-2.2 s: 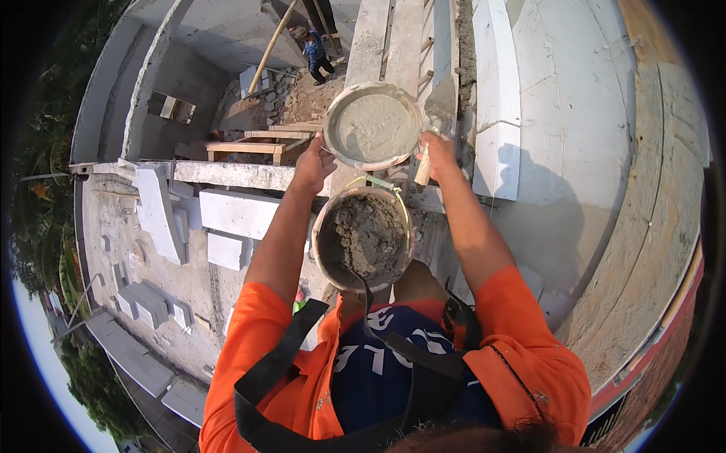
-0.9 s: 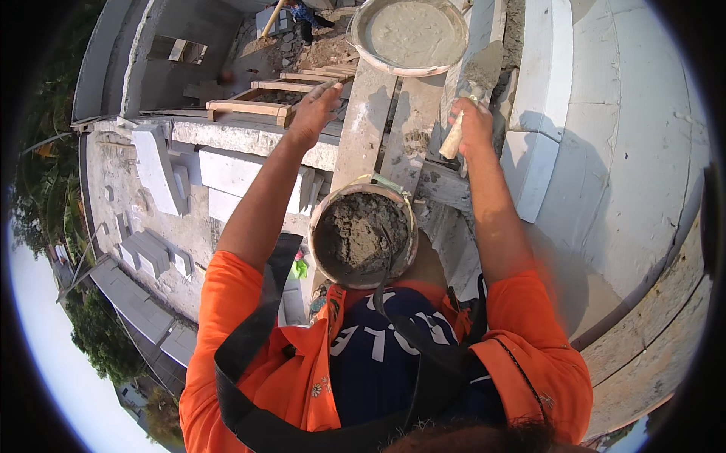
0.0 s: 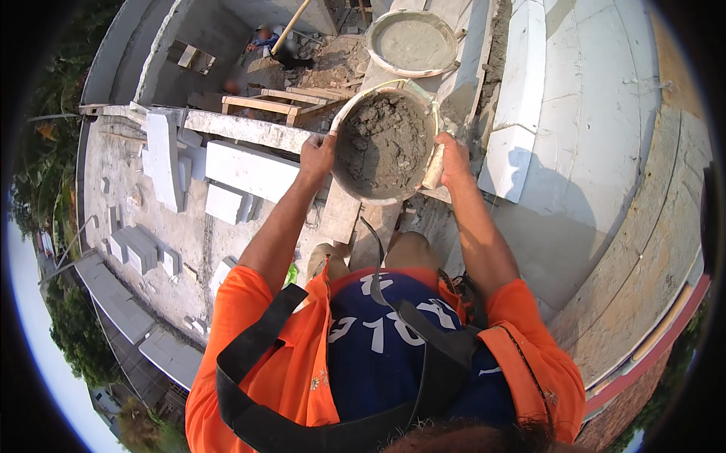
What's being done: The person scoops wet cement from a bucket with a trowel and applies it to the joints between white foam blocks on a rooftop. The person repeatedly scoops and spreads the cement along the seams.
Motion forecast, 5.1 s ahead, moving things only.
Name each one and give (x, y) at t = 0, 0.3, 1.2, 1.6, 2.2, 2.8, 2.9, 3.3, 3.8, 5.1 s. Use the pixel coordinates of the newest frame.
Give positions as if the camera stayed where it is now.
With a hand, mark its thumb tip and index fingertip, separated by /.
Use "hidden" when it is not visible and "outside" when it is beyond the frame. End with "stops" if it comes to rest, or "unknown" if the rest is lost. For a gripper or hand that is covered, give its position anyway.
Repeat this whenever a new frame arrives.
yellow-handled bucket of thick dark mortar: (385, 142) (381, 115) (391, 125) stops
wooden-handled trowel: (446, 134) (445, 106) (454, 121) (453, 141) (463, 124) (435, 136) (420, 141) (403, 136) (374, 124) (379, 124)
left hand: (333, 132)/(332, 146) (332, 112)/(331, 116) (350, 171)/(350, 178) (341, 201)/(332, 198) (234, 185)/(220, 174) (416, 162)/(410, 155) (409, 181)/(406, 178) (399, 181)/(400, 172) (382, 171)/(382, 159) (413, 140)/(418, 134)
right hand: (438, 135)/(433, 135) (437, 111)/(434, 112) (440, 129)/(437, 129) (438, 144)/(438, 145) (455, 127)/(456, 131) (459, 160)/(456, 140) (440, 161)/(442, 150) (411, 147)/(421, 146) (340, 94)/(346, 90) (403, 129)/(414, 125)

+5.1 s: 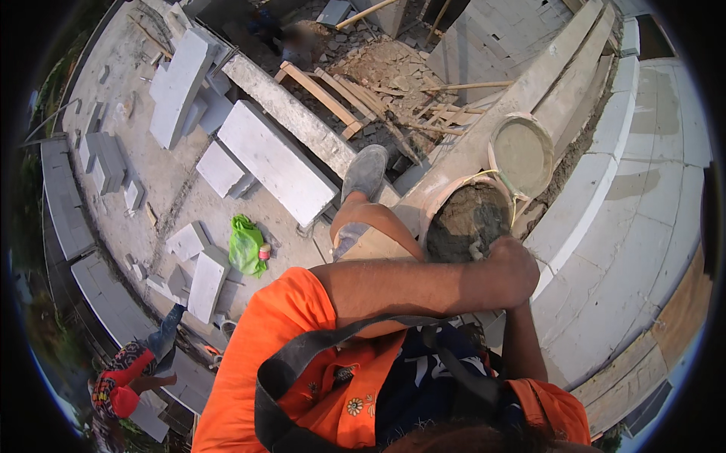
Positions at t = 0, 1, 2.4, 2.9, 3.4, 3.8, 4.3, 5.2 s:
wooden-handled trowel: (479, 246) (479, 246) (478, 246) (477, 254) (453, 259) (478, 251) (472, 261) (489, 264)
left hand: (505, 287)/(507, 278) (499, 287)/(499, 280) (510, 201)/(510, 185) (482, 184)/(481, 172) (442, 185)/(438, 181) (438, 184)/(439, 178) (448, 185)/(442, 185) (442, 187)/(440, 188)
right hand: (490, 255)/(498, 255) (493, 250)/(498, 254) (474, 274)/(476, 269) (476, 271)/(482, 265) (452, 273)/(448, 275) (471, 273)/(477, 268) (470, 273)/(476, 271) (491, 285)/(494, 285)

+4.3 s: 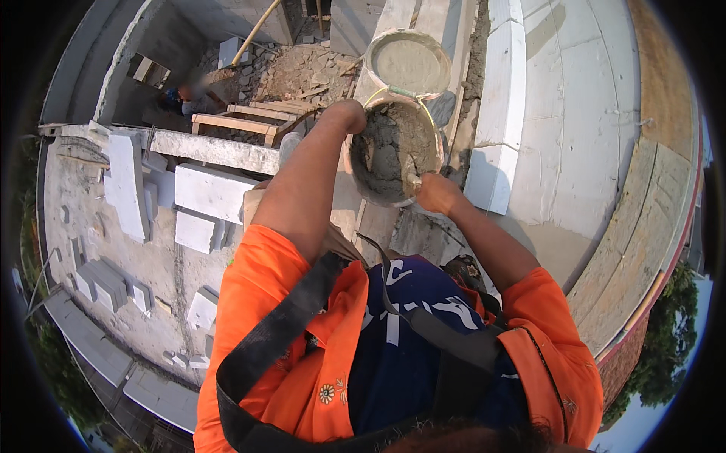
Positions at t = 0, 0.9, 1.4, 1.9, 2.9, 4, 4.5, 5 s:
wooden-handled trowel: (412, 177) (424, 168) (394, 181) (401, 174) (448, 181) (444, 165) (438, 183) (457, 193)
left hand: (347, 126)/(346, 129) (342, 129)/(344, 132) (341, 133)/(343, 134) (341, 128)/(343, 136) (346, 133)/(337, 132) (294, 145)/(293, 144) (296, 163)/(294, 149) (296, 162)/(294, 149)
right hand: (419, 189)/(426, 185) (441, 186)/(449, 186) (404, 196)/(413, 207) (410, 198)/(419, 194) (439, 196)/(443, 198) (437, 179)/(437, 184) (437, 178)/(432, 182) (458, 186)/(455, 191)

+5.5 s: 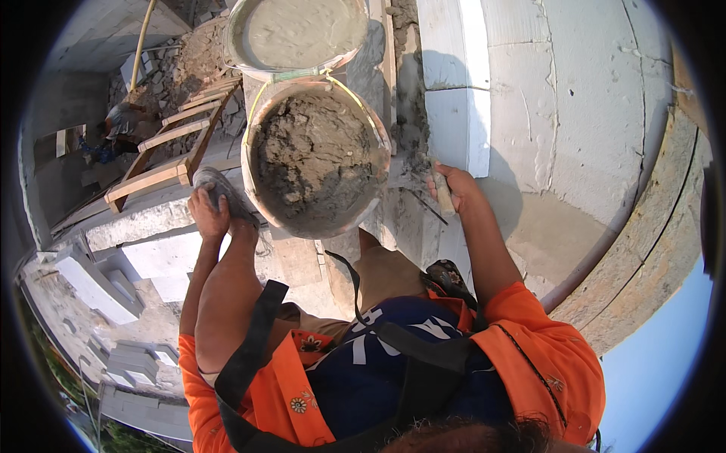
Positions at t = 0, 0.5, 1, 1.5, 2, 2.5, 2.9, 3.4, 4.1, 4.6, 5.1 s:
wooden-handled trowel: (432, 172) (429, 157) (394, 147) (399, 131) (435, 151) (340, 164) (349, 188) (347, 179) (353, 181) (343, 179) (359, 177)
left hand: (220, 197)/(211, 184) (212, 197)/(205, 188) (153, 304)/(141, 269) (215, 310)/(190, 275) (219, 211)/(206, 196) (260, 178)/(250, 167) (270, 175)/(252, 169) (264, 156)/(247, 146) (246, 148)/(226, 144) (247, 138)/(228, 132) (271, 133)/(241, 129)
right hand: (437, 162)/(432, 169) (429, 173)/(424, 179) (384, 155)/(381, 158) (391, 133)/(391, 137) (424, 182)/(421, 173) (360, 188)/(362, 174) (371, 201)/(372, 185) (371, 191)/(370, 176) (375, 197)/(389, 189) (367, 199)/(371, 189) (374, 200)/(382, 188)

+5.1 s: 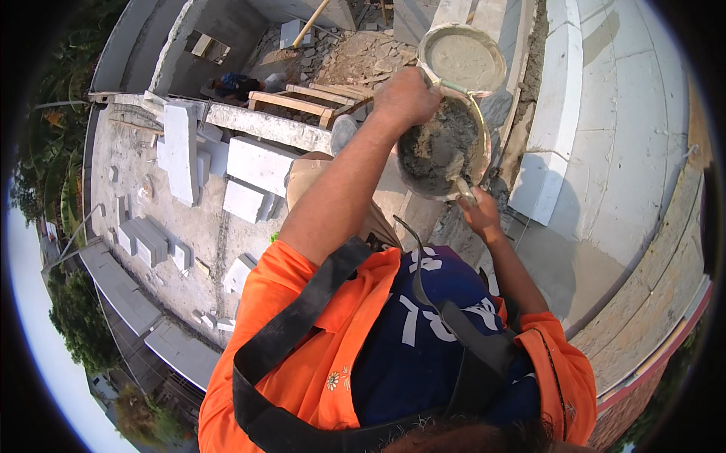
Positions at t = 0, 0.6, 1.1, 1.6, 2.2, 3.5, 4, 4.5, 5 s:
wooden-handled trowel: (458, 178) (503, 187) (480, 205) (505, 207) (503, 208) (500, 206) (488, 185) (485, 194) (484, 185)
left hand: (440, 94)/(421, 88) (443, 93)/(426, 91) (452, 96)/(434, 95) (460, 106)/(442, 103) (462, 111)/(442, 106) (463, 118)/(442, 108) (463, 120)/(443, 112) (462, 120)/(444, 112) (459, 126)/(441, 116)
right hand: (462, 197)/(469, 195) (489, 207)/(494, 207) (474, 212)/(478, 211) (509, 204)/(506, 209) (510, 208)/(507, 212) (498, 204)/(494, 206) (482, 189)/(479, 191) (476, 200)/(474, 202) (478, 193)/(478, 194)

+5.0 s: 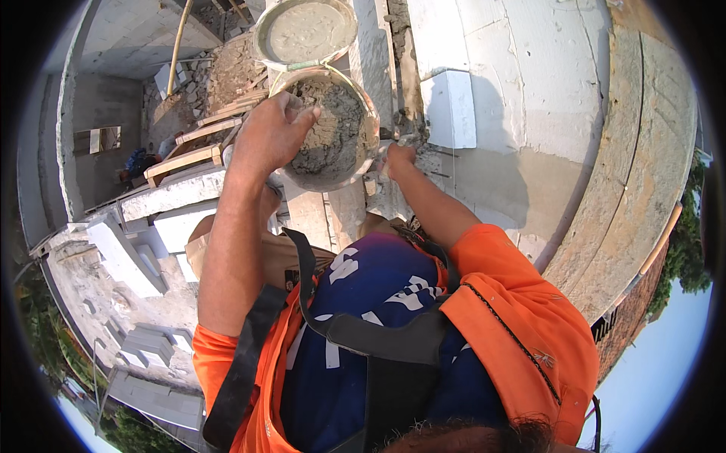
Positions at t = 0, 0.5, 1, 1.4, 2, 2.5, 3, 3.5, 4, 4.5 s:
wooden-handled trowel: (394, 136) (384, 135) (390, 135) (384, 136) (395, 141) (397, 120) (432, 123) (355, 146) (336, 142) (374, 125)
left hand: (315, 112)/(295, 110) (316, 116)/(296, 113) (318, 125)/(296, 122) (322, 128)/(300, 124) (319, 121)/(298, 118) (320, 136)/(298, 130) (288, 87)/(275, 94) (254, 58)/(244, 73) (259, 65)/(252, 75) (256, 70)/(242, 88)
right hand: (391, 147)/(392, 147) (386, 142)/(392, 150) (389, 136)/(402, 138) (390, 141)/(401, 148) (393, 146)/(395, 146) (391, 125)/(392, 127) (418, 149)/(414, 146) (364, 167)/(369, 155) (354, 165)/(360, 162) (386, 144)/(393, 137)

